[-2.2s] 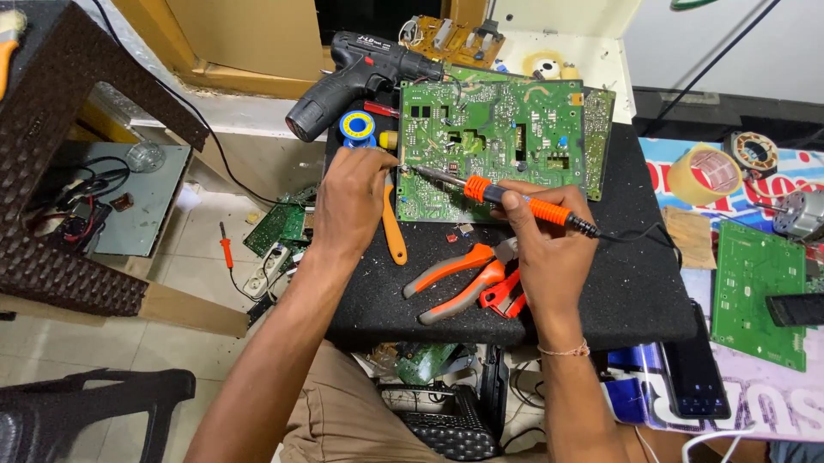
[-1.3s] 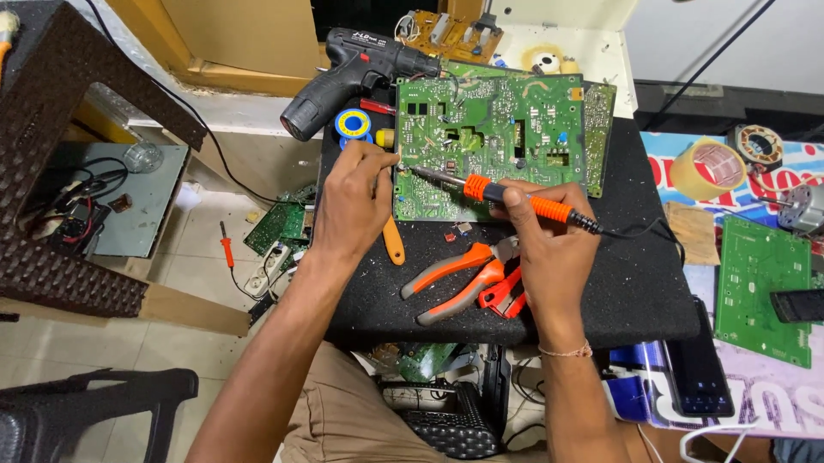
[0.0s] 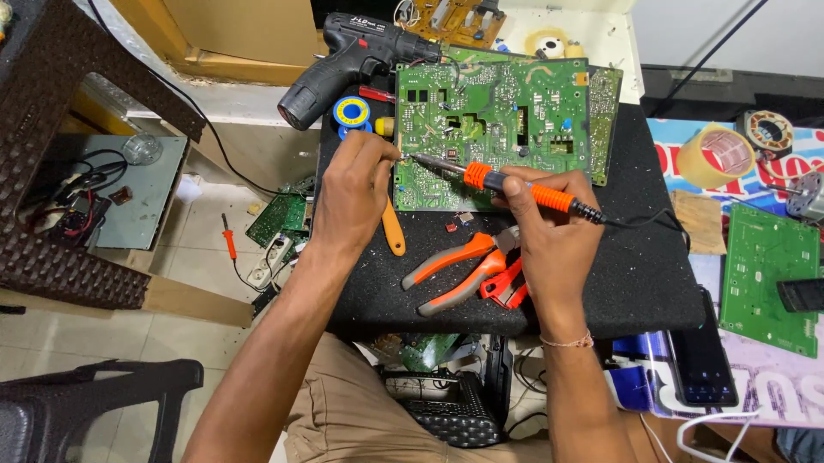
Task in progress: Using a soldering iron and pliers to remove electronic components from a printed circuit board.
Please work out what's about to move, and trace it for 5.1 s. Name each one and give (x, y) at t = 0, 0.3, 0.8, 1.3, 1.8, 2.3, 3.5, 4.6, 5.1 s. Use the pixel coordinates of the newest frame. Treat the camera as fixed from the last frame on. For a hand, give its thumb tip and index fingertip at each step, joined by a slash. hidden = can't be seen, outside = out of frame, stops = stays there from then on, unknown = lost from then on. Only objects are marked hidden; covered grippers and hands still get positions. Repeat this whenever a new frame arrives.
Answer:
orange and black soldering iron: (500, 183) (501, 182) (504, 182) (518, 181) (551, 185) (687, 250) (683, 273) stops
left hand: (384, 159)/(395, 157) (383, 159)/(394, 158) (382, 160)/(393, 158) (367, 154)/(379, 149) (367, 155)/(377, 143) (365, 152)/(370, 139) (410, 195)/(409, 170) (399, 168)/(400, 152) (398, 166)/(401, 153)
right hand: (507, 174)/(522, 197) (506, 172)/(523, 198) (511, 172)/(525, 197) (530, 175)/(544, 201) (575, 183)/(579, 208) (730, 274)/(732, 287) (725, 300)/(721, 304) (718, 301)/(716, 306) (717, 304)/(712, 306)

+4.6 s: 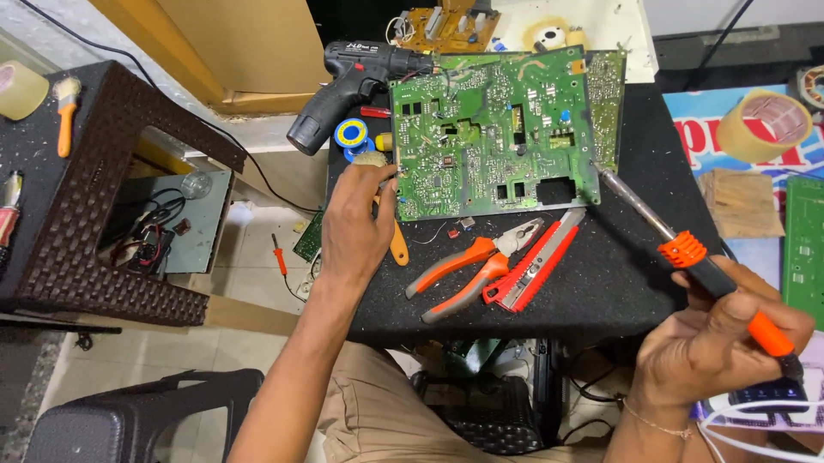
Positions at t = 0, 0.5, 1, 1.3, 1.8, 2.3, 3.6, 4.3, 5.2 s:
orange and black soldering iron: (702, 268) (699, 271) (698, 273) (694, 275) (692, 278) (712, 279) (685, 211) (684, 214) (679, 218)
right hand: (742, 297)/(749, 302) (742, 301)/(745, 303) (735, 303)/(742, 306) (732, 305)/(743, 309) (729, 309)/(744, 308) (741, 321)/(752, 327) (669, 232)/(672, 228) (672, 231)/(679, 232) (673, 240)/(686, 242)

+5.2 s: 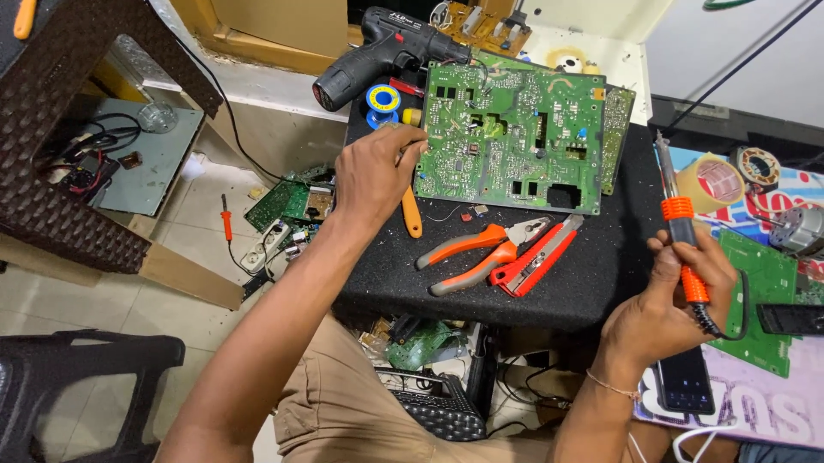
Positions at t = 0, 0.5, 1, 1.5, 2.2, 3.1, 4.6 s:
orange and black soldering iron: (681, 228) (690, 236) (577, 214) (522, 195) (510, 193) (505, 191) (502, 192)
right hand: (672, 245)/(683, 249) (685, 260)/(698, 263) (590, 233)/(606, 225) (534, 208)/(549, 200) (520, 204)/(537, 199) (515, 204)/(530, 197) (508, 204)/(521, 199)

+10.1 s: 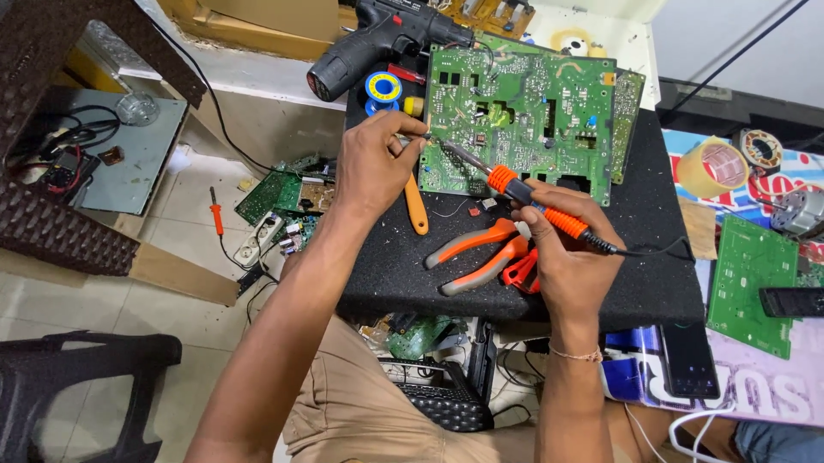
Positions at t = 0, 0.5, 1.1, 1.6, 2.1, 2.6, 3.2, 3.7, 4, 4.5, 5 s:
orange and black soldering iron: (520, 192) (522, 191) (525, 192) (528, 193) (528, 193) (529, 194) (528, 195) (535, 197) stops
left hand: (415, 142)/(420, 129) (416, 143)/(425, 130) (418, 140)/(429, 131) (420, 136)/(432, 128) (422, 137)/(433, 127) (422, 135)/(434, 125) (425, 139)/(435, 131) (436, 141)/(438, 131) stops
right hand: (523, 207)/(535, 199) (527, 206)/(540, 199) (531, 208)/(542, 199) (533, 209)/(543, 200) (532, 208)/(544, 200) (533, 209)/(545, 202) (533, 211)/(543, 204) (541, 214)/(550, 207) stops

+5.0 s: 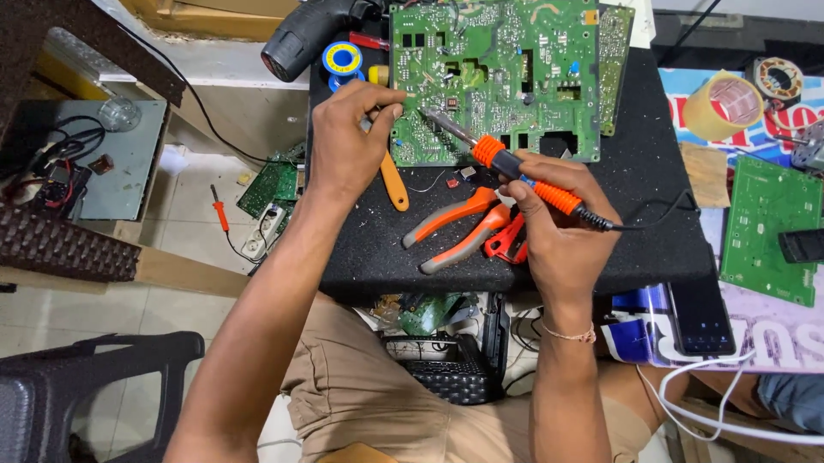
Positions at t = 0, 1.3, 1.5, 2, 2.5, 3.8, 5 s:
left hand: (400, 109)/(404, 96) (397, 110)/(401, 96) (396, 109)/(401, 95) (395, 108)/(400, 96) (394, 102)/(396, 96) (391, 81)/(398, 69) (390, 74)/(400, 66)

